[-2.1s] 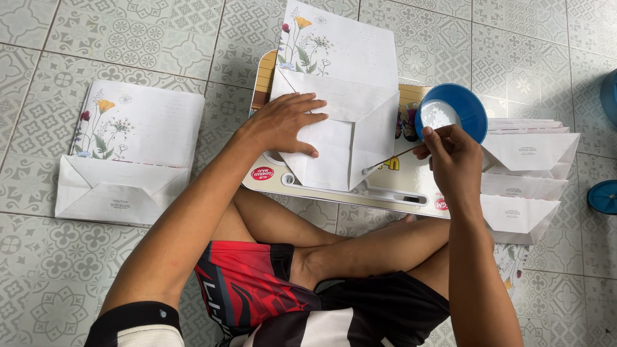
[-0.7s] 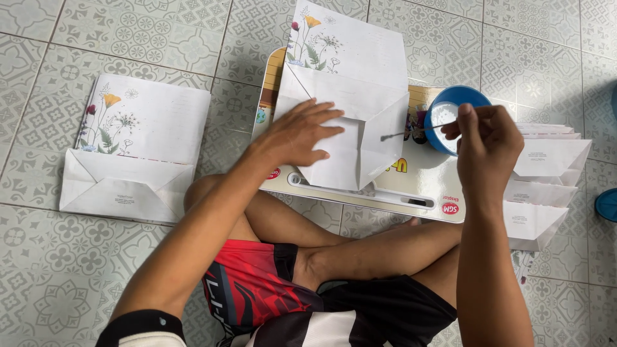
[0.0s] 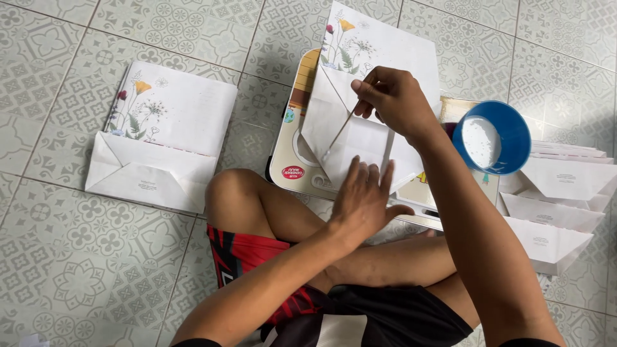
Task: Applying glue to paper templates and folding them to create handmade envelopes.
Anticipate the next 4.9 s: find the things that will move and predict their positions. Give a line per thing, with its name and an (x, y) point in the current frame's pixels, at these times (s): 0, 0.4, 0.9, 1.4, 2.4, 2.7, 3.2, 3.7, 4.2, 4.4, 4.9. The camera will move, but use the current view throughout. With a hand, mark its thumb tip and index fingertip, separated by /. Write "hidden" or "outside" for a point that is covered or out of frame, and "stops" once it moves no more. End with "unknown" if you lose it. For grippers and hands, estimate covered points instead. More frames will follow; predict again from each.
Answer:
white floral paper bag: (371, 101) (371, 100) (371, 97) (372, 100) (370, 100) (374, 103) (374, 103) (379, 98) (378, 84) (374, 82) (371, 80)
thin wooden glue stick: (342, 128) (332, 129) (320, 102) (327, 127) (340, 154) (384, 116) (496, 137) (439, 110) (385, 71) (387, 68) (401, 52)
left hand: (413, 211)/(386, 157) (419, 218)/(403, 171) (420, 217)/(401, 171) (420, 217)/(400, 171) (413, 215)/(398, 172) (405, 225)/(410, 191) (360, 228)/(358, 215) (379, 205)/(380, 187) (386, 179)/(389, 160) (388, 164)/(393, 142) (376, 140)/(377, 129)
right hand: (356, 85)/(359, 98) (334, 94)/(338, 105) (325, 66)/(334, 79) (327, 93)/(335, 105) (341, 132)/(349, 139) (445, 105)/(439, 114) (560, 151)/(550, 157) (502, 116)/(488, 120) (430, 58)/(416, 73) (431, 55)/(416, 69) (463, 52)/(440, 63)

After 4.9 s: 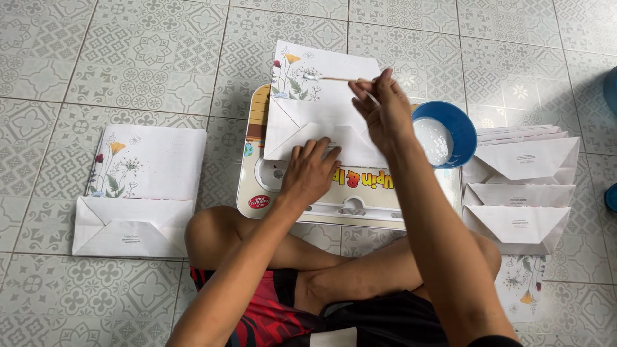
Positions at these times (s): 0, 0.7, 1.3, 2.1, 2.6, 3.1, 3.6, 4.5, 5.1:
white floral paper bag: (326, 106) (326, 120) (325, 119) (329, 123) (328, 123) (326, 124) (327, 125) (327, 121) (326, 114)
thin wooden glue stick: (339, 79) (331, 133) (329, 139) (343, 150) (348, 156) (348, 156) (349, 156) (383, 168) (387, 168)
left hand: (338, 161)/(338, 150) (332, 196)/(332, 168) (347, 207)/(332, 175) (327, 209)/(309, 178) (366, 215)/(356, 186) (330, 217)/(325, 189) (308, 209)/(292, 185) (335, 187)/(353, 169) (339, 181)/(349, 183)
right hand: (393, 69)/(378, 81) (373, 129)/(358, 133) (374, 134)/(357, 136) (389, 142)/(374, 145) (395, 147)/(379, 149) (395, 148)/(379, 149) (396, 148)/(379, 150) (414, 171)/(399, 173) (418, 177)/(404, 180)

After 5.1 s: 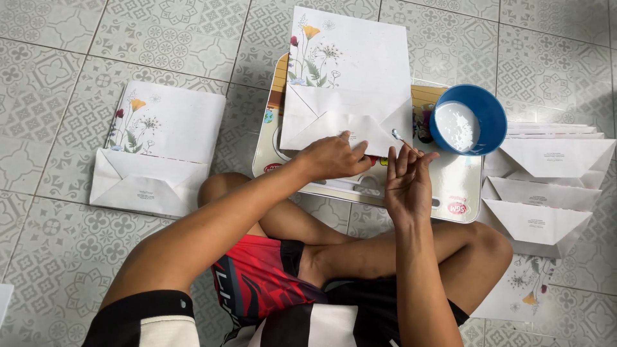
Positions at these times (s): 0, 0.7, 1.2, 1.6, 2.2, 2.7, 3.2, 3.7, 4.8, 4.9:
white floral paper bag: (348, 84) (330, 83) (325, 119) (329, 125) (332, 120) (321, 127) (158, 142) (146, 140) (141, 131) (140, 133)
thin wooden glue stick: (406, 144) (383, 64) (445, 95) (490, 117) (506, 111) stops
left hand: (353, 153)/(364, 156) (315, 148)/(331, 152) (307, 197)/(327, 192) (310, 207)/(337, 197) (307, 201)/(326, 218) (278, 196)/(289, 213) (108, 207)/(116, 204) (123, 197)/(96, 202) (166, 180)/(142, 168) (165, 173)/(152, 162)
right hand: (437, 155)/(421, 157) (436, 76)/(415, 84) (575, 64)/(553, 86) (534, 88)/(526, 108) (435, 48)/(439, 36) (388, 63)/(386, 57) (220, 60)/(220, 57) (207, 87)/(203, 76) (197, 98)/(181, 71) (192, 102)/(175, 76)

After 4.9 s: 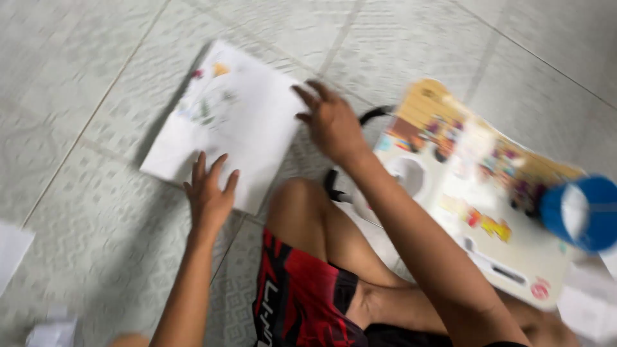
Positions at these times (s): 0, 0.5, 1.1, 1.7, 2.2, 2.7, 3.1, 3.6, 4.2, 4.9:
white floral paper bag: (227, 125) (248, 148) stops
white floral paper bag: outside outside outside outside outside outside outside (467, 185) (476, 193) (495, 215)
left hand: (238, 174)/(226, 157) (544, 247)/(552, 241) outside/(613, 346) (587, 339)/(612, 329) outside outside (579, 270)/(555, 204) (412, 267)/(401, 263) (423, 267)/(424, 289) (420, 222)/(421, 216)
right hand: (299, 118)/(294, 87) (587, 295)/(611, 282) outside outside outside outside outside (507, 72)/(509, 54) (457, 98)/(460, 79) (497, 248)/(499, 239)

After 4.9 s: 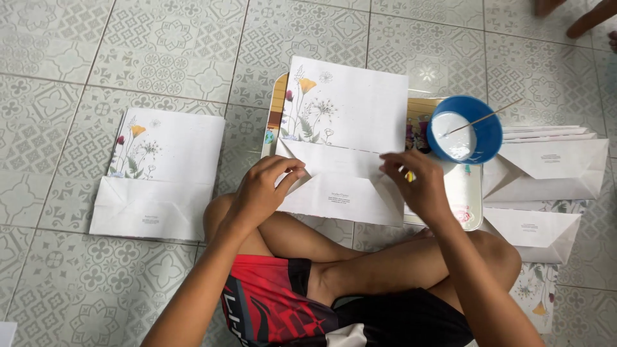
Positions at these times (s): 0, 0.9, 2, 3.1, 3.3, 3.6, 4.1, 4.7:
thin wooden glue stick: (482, 119) (482, 119) (482, 119) (482, 119) (482, 119) (482, 119) (479, 101) (471, 99)
white floral paper bag: (344, 140) (347, 156) (342, 149) (338, 137) stops
left hand: (300, 171)/(302, 166) (314, 232)/(314, 160) (320, 214)/(324, 144) (366, 177)/(360, 147) (368, 174)/(361, 141) stops
right hand: (385, 168)/(380, 159) (365, 230)/(375, 163) (353, 227)/(353, 147) (414, 139)/(420, 105) (496, 98)/(509, 79) (511, 92)/(529, 88) (509, 84)/(505, 87) (492, 82)/(492, 83)

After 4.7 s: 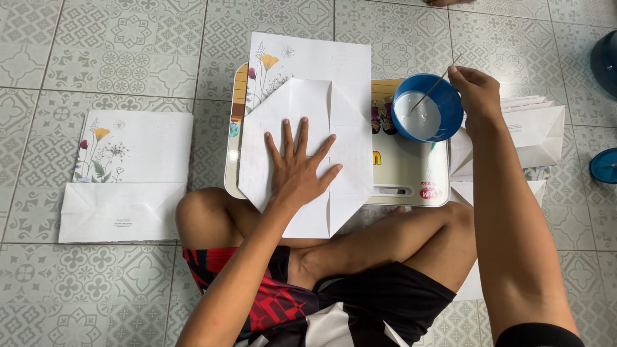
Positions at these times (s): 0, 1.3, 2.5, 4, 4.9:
thin wooden glue stick: (433, 88) (447, 122) (440, 138) (438, 129) (351, 121)
right hand: (451, 70)/(453, 71) (478, 128)/(484, 131) (468, 137)/(469, 151) (473, 138)/(470, 145) (389, 123)/(388, 130)

